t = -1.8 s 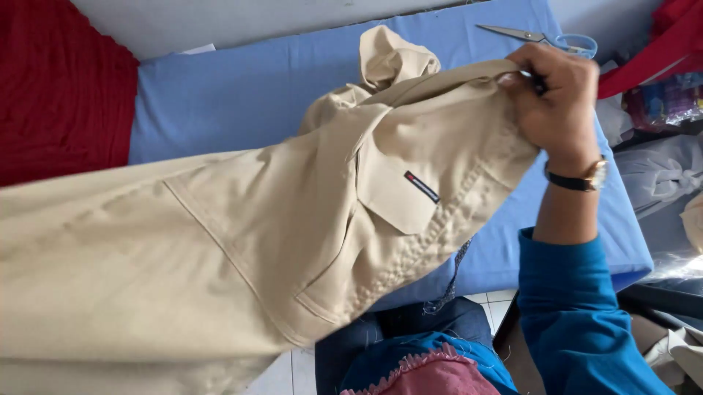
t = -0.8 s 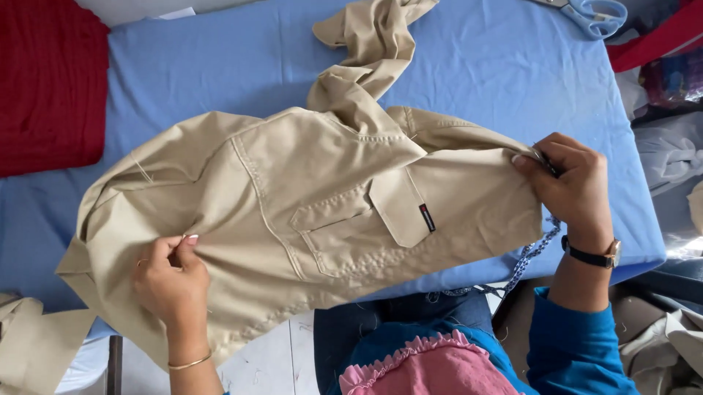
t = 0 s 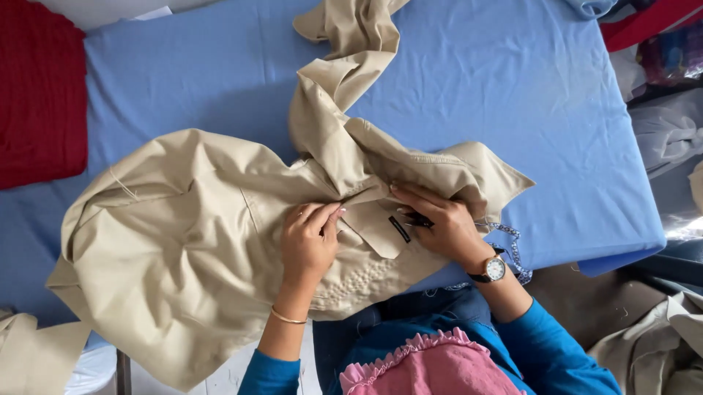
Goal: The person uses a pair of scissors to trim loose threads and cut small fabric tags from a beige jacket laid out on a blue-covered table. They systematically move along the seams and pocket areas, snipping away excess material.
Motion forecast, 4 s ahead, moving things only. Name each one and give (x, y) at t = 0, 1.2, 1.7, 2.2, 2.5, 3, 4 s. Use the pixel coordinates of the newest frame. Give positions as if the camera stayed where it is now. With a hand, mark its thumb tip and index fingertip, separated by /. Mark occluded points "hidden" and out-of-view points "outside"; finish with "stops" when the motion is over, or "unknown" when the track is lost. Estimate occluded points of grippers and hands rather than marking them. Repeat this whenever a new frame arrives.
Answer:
black thread snips with blue lanyard: (415, 218) (431, 155) (433, 162) (403, 213) (390, 262) (392, 278) (401, 272)
left hand: (341, 208)/(341, 204) (361, 179)/(351, 157) (377, 179)/(352, 156) (326, 193)/(331, 193) (284, 222)/(291, 217) (253, 369)/(247, 376) (360, 228)/(360, 228)
right hand: (408, 212)/(391, 189) (415, 149)/(405, 134) (416, 155)/(404, 145) (374, 222)/(379, 195) (384, 244)/(377, 239) (381, 247)/(374, 245) (389, 250)/(382, 253)

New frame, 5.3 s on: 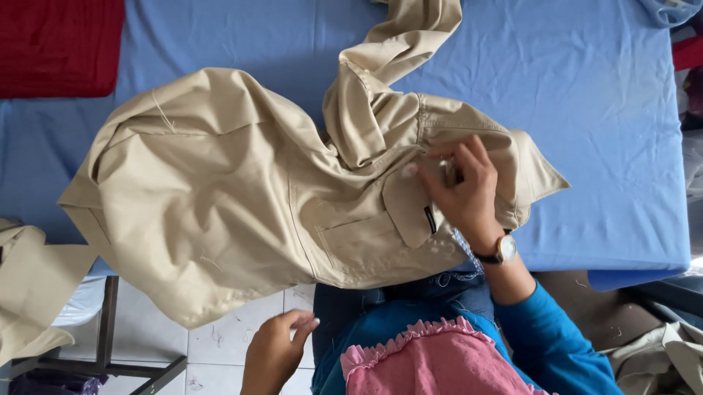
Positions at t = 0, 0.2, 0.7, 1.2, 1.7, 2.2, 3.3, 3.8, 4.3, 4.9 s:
black thread snips with blue lanyard: (450, 173) (407, 227) (478, 200) (479, 201) (476, 201) (476, 200) (423, 201) (409, 184) stops
left hand: (315, 321)/(312, 319) (332, 257)/(333, 238) (379, 248)/(329, 183) (409, 190)/(402, 162) (394, 167)/(392, 168) (406, 172)/(406, 170) (399, 167)/(399, 169) (398, 169)/(399, 173) (387, 169)/(388, 171) (385, 169)/(387, 173)
right hand: (419, 161)/(431, 159) (372, 239)/(396, 190) (462, 190)/(464, 195) (454, 186)/(460, 198) (453, 187)/(462, 197) (454, 188)/(463, 198) (408, 200)/(416, 189) (405, 194)/(413, 185) (405, 203)/(412, 193) (407, 197)/(412, 190)

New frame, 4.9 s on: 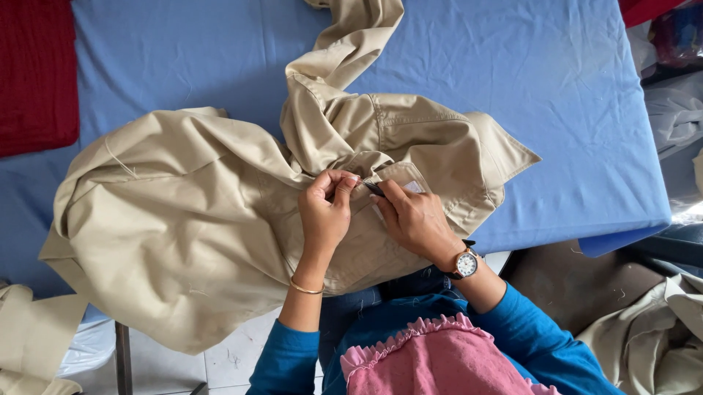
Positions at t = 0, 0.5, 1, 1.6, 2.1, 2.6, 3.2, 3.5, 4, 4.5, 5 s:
black thread snips with blue lanyard: (376, 190) (373, 190) (369, 192) (374, 191) (404, 187) (400, 193) (398, 196) (399, 196) (361, 201) (367, 202) (361, 200)
left hand: (352, 174)/(354, 179) (352, 172)/(353, 176) (351, 175)/(350, 181) (339, 178)/(346, 195) (330, 310)/(347, 312) (364, 188)/(360, 183) (341, 194)/(342, 183) (346, 186)/(346, 190) (340, 186)/(333, 194) (347, 190)/(340, 190) (347, 189)/(341, 195)
right hand: (377, 199)/(382, 192) (376, 202)/(383, 196) (373, 207)/(379, 196) (373, 202)/(380, 198) (404, 194)/(400, 198) (394, 200)/(393, 202) (394, 205)/(393, 206) (394, 205)/(395, 206) (357, 214)/(369, 204) stops

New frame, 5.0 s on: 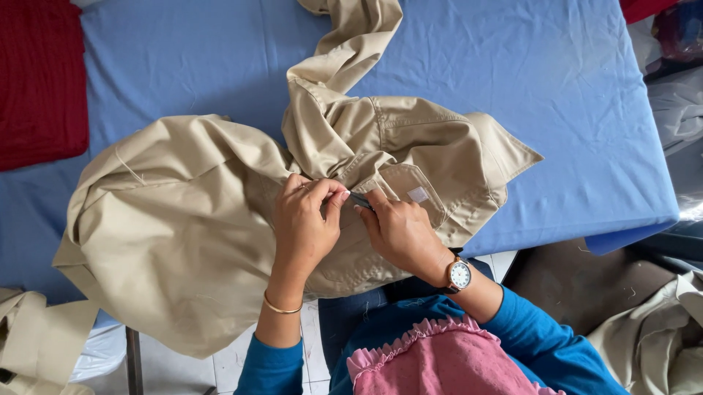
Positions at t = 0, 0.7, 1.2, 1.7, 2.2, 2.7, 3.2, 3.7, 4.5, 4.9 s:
beige jacket: (292, 206) (290, 203) (290, 211) (289, 205) (289, 205) (285, 207) (276, 217) (280, 212) (283, 206) (283, 206)
black thread snips with blue lanyard: (361, 201) (440, 183) (437, 173) (391, 264) (376, 351) (359, 283) (345, 282) (349, 275) (353, 271) (350, 266)
left hand: (346, 190)/(341, 196) (314, 329)/(306, 308) (328, 181)/(330, 181) (326, 353)/(318, 330) (274, 285)/(257, 259) (313, 289)/(308, 291) (301, 303)/(290, 297) (295, 293)/(294, 290) (261, 289)/(210, 285) (232, 307)/(171, 323)
right hand: (362, 212)/(370, 204) (422, 178)/(437, 185) (425, 172)/(417, 186) (392, 263)/(365, 241) (375, 344)/(353, 350) (359, 290)/(333, 278) (334, 292)/(327, 273) (341, 285)/(336, 270) (344, 281)/(339, 266) (343, 277)/(340, 262)

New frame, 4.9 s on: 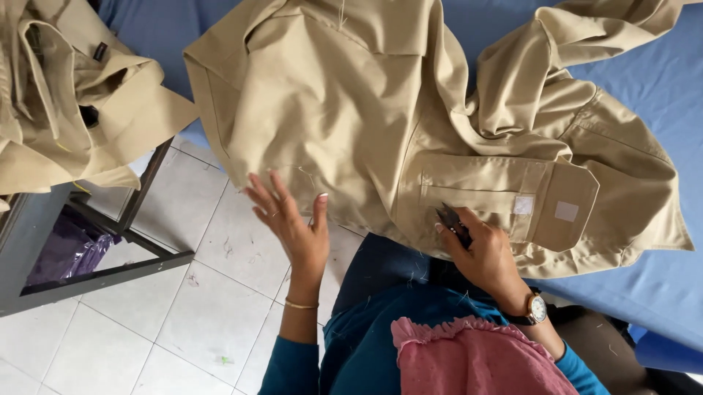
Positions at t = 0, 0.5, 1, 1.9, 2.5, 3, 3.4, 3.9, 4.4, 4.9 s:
beige jacket: (423, 137) (423, 137) (423, 137) (423, 137) (423, 137) (423, 137) (423, 137) (415, 130) stops
black thread snips with blue lanyard: (455, 226) (459, 227) (456, 223) (456, 221) (457, 221) (456, 226) (458, 227) (394, 101) (341, 38) (338, 35)
left hand: (324, 192)/(270, 170) (274, 205)/(275, 206) (324, 179)/(300, 158) (286, 178)/(259, 170) (259, 233)/(244, 236) (355, 65)/(327, 39) (344, 36)/(330, 40) (314, 22)/(310, 27) (321, 8)/(312, 22) (301, 14)/(315, 30)
right hand: (442, 231)/(446, 217) (443, 228)/(443, 216) (442, 224)/(444, 213) (437, 223)/(441, 219) (438, 223)/(446, 224) (441, 229)/(446, 223) (440, 232)/(445, 223) (378, 114)/(382, 94) (326, 52)/(340, 46) (329, 40)/(346, 51)

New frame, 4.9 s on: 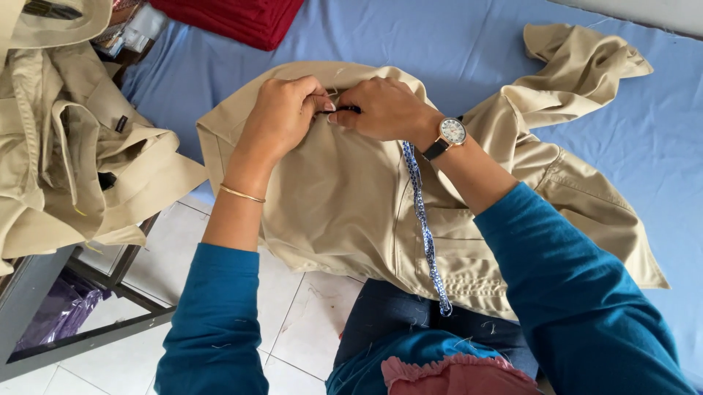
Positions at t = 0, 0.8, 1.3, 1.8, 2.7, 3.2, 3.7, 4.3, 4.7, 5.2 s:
black thread snips with blue lanyard: (343, 110) (379, 123) (384, 123) (388, 122) (382, 125) (335, 127) (332, 122) (330, 124) (445, 154) (579, 283)
left hand: (313, 97)/(324, 108) (170, 242)/(189, 252) (250, 197)/(240, 191) (324, 114)/(322, 117) (323, 109)/(314, 116) (315, 117)/(308, 122) (315, 120)/(311, 126) (313, 126)/(310, 134) (265, 229)/(285, 272) (272, 229)/(245, 214)
right hand: (335, 115)/(349, 122) (360, 128)/(364, 128) (370, 124)/(371, 129) (373, 121)/(374, 126) (366, 127)/(377, 125) (332, 135)/(348, 129) (331, 131)/(346, 128) (336, 130)/(345, 135) (417, 154)/(454, 167) (556, 282)/(547, 258)

